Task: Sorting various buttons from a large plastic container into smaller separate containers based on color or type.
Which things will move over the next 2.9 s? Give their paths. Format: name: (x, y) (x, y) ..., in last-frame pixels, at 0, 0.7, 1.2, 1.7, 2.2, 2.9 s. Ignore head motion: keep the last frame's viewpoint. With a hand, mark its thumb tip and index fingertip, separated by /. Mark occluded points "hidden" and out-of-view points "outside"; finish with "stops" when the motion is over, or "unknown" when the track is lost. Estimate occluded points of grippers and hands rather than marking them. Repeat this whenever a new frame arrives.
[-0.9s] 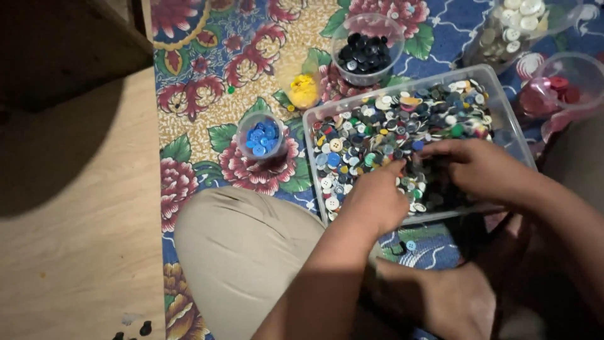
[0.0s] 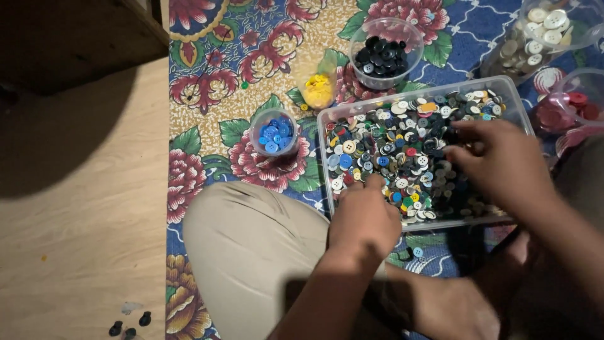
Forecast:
small black button: hidden hidden (454, 149) (455, 150) (450, 150) (417, 174)
left hand: (380, 208)/(378, 184) (394, 219)/(392, 193) (395, 190)/(398, 173) (400, 166)/(399, 165) (421, 167)/(421, 168) (403, 179)/(402, 181)
right hand: (455, 156)/(460, 127) (446, 156)/(454, 142) (463, 155)/(469, 154) (464, 159)/(460, 158) (464, 155)/(451, 148) (431, 176)/(417, 171)

